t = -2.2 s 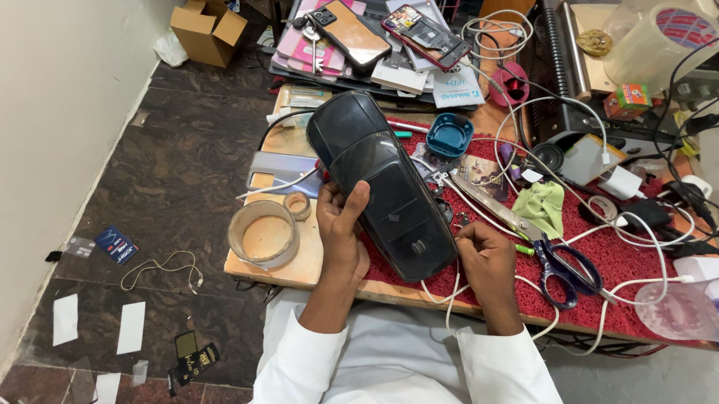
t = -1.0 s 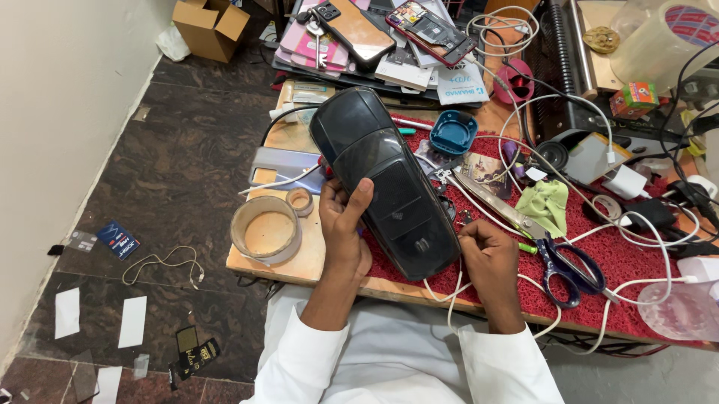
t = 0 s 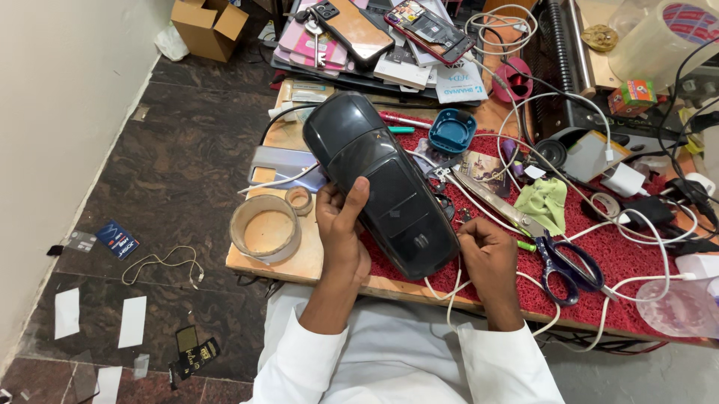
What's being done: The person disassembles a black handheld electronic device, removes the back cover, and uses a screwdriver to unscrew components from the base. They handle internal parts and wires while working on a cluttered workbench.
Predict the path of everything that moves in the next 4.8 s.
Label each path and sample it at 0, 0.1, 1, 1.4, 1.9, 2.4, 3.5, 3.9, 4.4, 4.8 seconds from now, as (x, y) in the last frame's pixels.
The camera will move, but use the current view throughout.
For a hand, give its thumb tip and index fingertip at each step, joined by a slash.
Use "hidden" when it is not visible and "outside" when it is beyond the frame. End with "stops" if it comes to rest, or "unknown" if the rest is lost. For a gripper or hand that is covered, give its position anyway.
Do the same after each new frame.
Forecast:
black toy car: (381, 185) (378, 187) (368, 187) (369, 188) (369, 188) (370, 189) (369, 188) (367, 189) (370, 203) (375, 223)
left hand: (359, 183)/(349, 174) (356, 183)/(346, 175) (343, 183)/(345, 175) (344, 185)/(342, 176) (345, 187)/(342, 175) (344, 189)/(342, 176) (345, 187)/(341, 176) (344, 189)/(340, 175) (347, 207)/(339, 190) (352, 222)/(343, 210)

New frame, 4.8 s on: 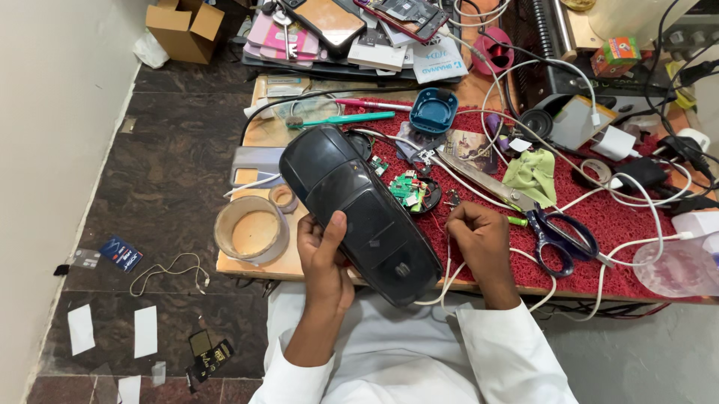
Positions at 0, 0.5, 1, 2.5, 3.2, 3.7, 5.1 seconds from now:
left hand: (336, 215)/(328, 204) (337, 214)/(329, 209) (337, 215)/(330, 209) (340, 210)/(332, 203) (335, 215)/(330, 201) (333, 220)/(329, 201) (312, 263)/(318, 205)
right hand: (453, 223)/(450, 231) (452, 222)/(449, 229) (452, 222)/(449, 228) (452, 221)/(449, 227) (451, 222)/(448, 227) (449, 222)/(448, 227) (388, 326)/(431, 210)

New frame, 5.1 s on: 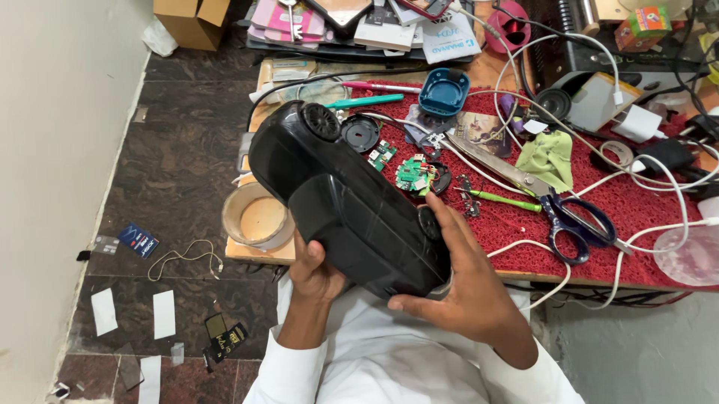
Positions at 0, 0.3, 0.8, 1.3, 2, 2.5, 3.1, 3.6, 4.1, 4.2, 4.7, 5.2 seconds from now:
black toy car: (351, 202) (343, 210) (364, 225) (378, 219) (355, 215) (347, 212) (373, 218) (379, 245) (388, 239) (388, 235) (390, 228) (367, 227)
large roll of tape: (258, 215) (258, 215) (258, 215) (258, 215) (258, 215) (258, 215) (258, 215) (248, 230) (247, 225) (248, 223) (245, 223) (253, 220)
left hand: (314, 248)/(320, 189) (314, 268)/(330, 211) (276, 251)/(302, 222) (327, 224)/(317, 198) (329, 228)/(313, 204) (314, 256)/(313, 230) (280, 273)/(222, 238) (272, 258)/(205, 221) (269, 257)/(209, 219) (268, 255)/(209, 218) (266, 252)/(198, 220) (274, 250)/(209, 215)
right hand: (391, 311)/(435, 193) (387, 313)/(429, 204) (432, 280)/(425, 248) (426, 286)/(415, 275) (430, 274)/(412, 250) (405, 295)/(415, 235) (384, 291)/(362, 205) (392, 297)/(359, 236) (393, 285)/(368, 222) (393, 283)/(368, 219) (399, 280)/(372, 214) (383, 273)/(353, 211)

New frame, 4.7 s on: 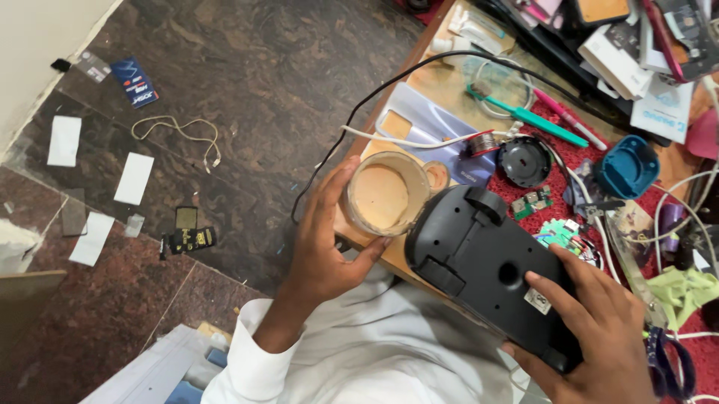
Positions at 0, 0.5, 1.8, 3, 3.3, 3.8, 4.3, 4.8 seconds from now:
black toy car: (509, 277) (481, 261) (443, 240) stops
curved black magnet with screws and white tag: hidden hidden (717, 287) outside outside outside (717, 318) outside
small round speaker: outside outside outside (693, 263) (708, 273) outside outside outside
purple cylindrical battery: (670, 227) (670, 227) (670, 227) (670, 267) (678, 286) (654, 293) (649, 296) (681, 335)
large roll of tape: (386, 193) (401, 193) (517, 209) stops
left hand: (388, 237)/(350, 165) (393, 236)/(360, 164) (432, 296)/(425, 263) (491, 335)/(536, 287) outside (716, 288)/outside (712, 271)/outside outside
right hand: (508, 347)/(533, 274) (507, 339)/(529, 266) (679, 310)/(683, 308) (714, 306)/(703, 316) outside (712, 328)/(707, 320) (701, 331)/(707, 328) outside

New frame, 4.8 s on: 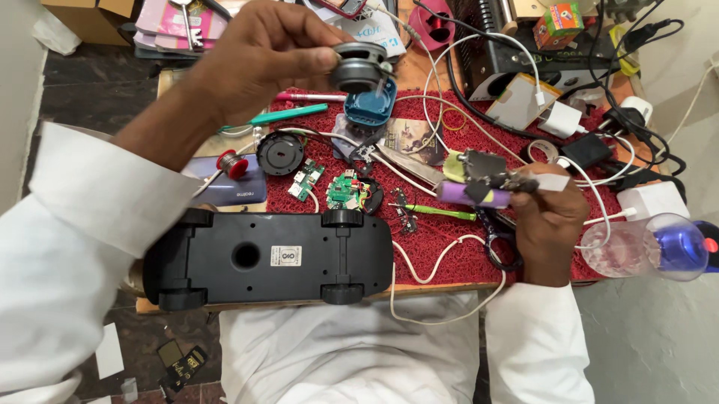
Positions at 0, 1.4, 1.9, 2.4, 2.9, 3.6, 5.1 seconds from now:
curved black magnet with screws and white tag: (500, 175) (453, 163) (459, 169) (446, 156) (496, 141) (542, 145) (444, 212)
small round speaker: (359, 67) (335, 132) (344, 142) (343, 145) stops
purple cylindrical battery: (474, 194) (417, 163) (417, 163) (420, 186) (431, 181) hidden (397, 171)
left hand: (334, 64)/(344, 58) (334, 118)/(331, 117) (341, 130)/(338, 127) (396, 170)/(400, 139) (423, 195)/(412, 177) (451, 193)/(448, 164) (404, 297)/(388, 278)
right hand: (510, 191)/(514, 179) (454, 186)/(469, 149) (449, 183)/(457, 166) (469, 187)/(460, 165) (498, 158)/(505, 144) (572, 174)/(554, 162) (481, 249)/(466, 226)

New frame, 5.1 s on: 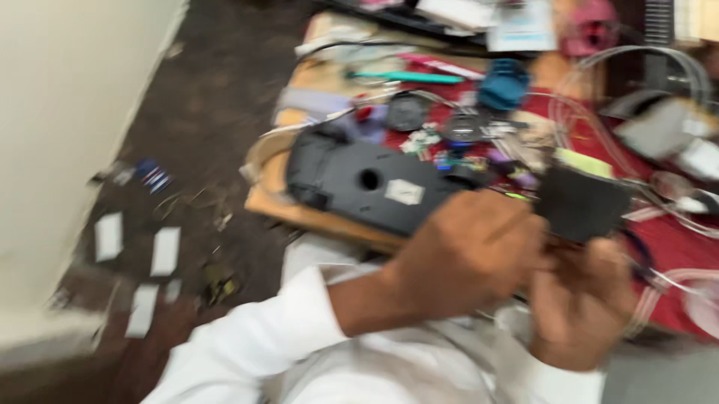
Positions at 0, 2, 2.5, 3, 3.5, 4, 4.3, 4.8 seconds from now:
black toy car: (380, 185) (380, 185) (380, 185) (413, 174) (402, 182) (395, 152) stops
curved black magnet with screws and white tag: (581, 203) hidden hidden hidden (622, 201) (599, 245) (580, 253) (583, 240)
left hand: (536, 256)/(527, 233) (293, 174)/(293, 175) (307, 165)/(315, 160) (339, 162)/(324, 146) (327, 169)/(315, 145) (405, 176)/(400, 138) (553, 249)/(542, 157) (569, 260)/(562, 159)

